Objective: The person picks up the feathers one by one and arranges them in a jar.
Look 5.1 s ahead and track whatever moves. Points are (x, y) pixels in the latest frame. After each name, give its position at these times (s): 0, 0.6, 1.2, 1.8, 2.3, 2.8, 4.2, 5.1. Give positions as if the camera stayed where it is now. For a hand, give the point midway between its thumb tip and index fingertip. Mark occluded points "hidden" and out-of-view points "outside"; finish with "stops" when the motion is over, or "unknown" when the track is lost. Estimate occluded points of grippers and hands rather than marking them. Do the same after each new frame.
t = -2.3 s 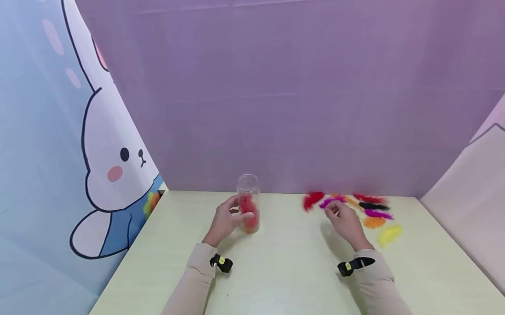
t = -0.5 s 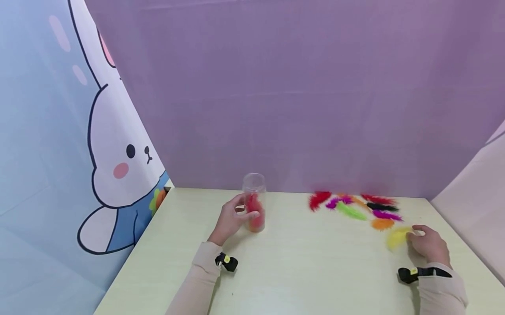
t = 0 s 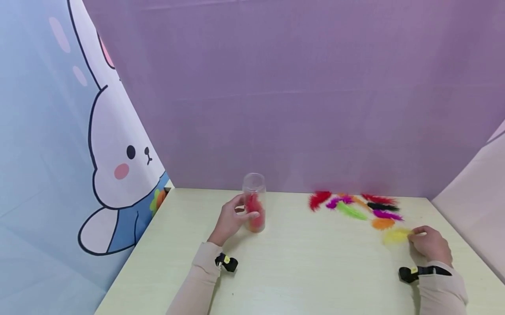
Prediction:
yellow feather: (397, 235) (393, 227) (390, 219) (386, 208) (382, 203) (376, 196) (323, 180) (290, 165)

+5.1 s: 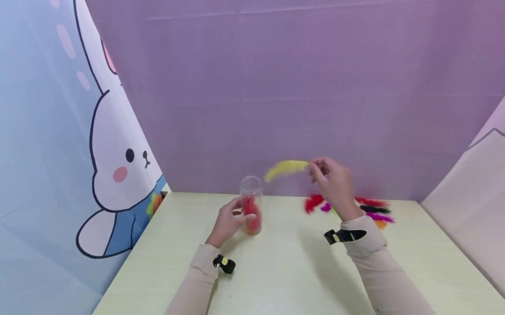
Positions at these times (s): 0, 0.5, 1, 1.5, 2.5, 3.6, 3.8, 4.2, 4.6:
yellow feather: (286, 167) (273, 167) (266, 176) (260, 180) (253, 191) (254, 208) stops
right hand: (309, 167) (294, 164) (282, 168) (272, 170) (260, 178) (300, 200) (314, 207) (343, 216) (361, 221)

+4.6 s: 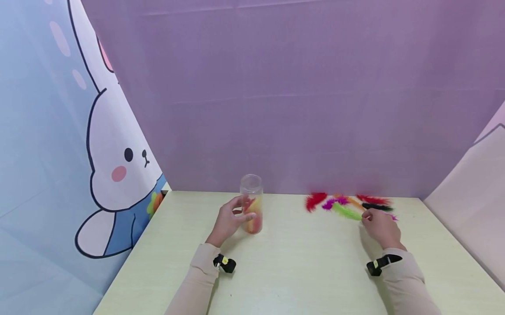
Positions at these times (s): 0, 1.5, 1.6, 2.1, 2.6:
lime green feather: (347, 212) (346, 209) (347, 209) (338, 199) (333, 199)
right hand: (363, 219) (365, 217) (365, 215) (361, 203) (355, 197)

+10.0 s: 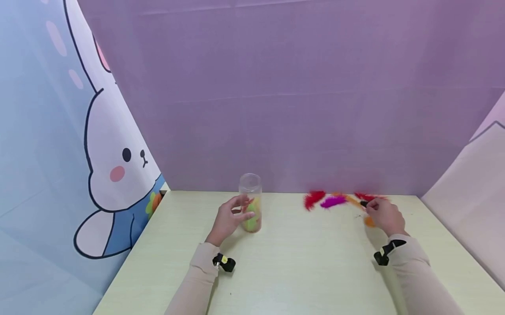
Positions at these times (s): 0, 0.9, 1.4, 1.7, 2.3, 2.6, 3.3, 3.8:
magenta feather: hidden hidden hidden (371, 203) (356, 192) (349, 188) (329, 181) (312, 176)
right hand: (367, 210) (365, 212) (373, 204) (373, 196) (362, 184) (356, 181) (337, 175) (321, 170)

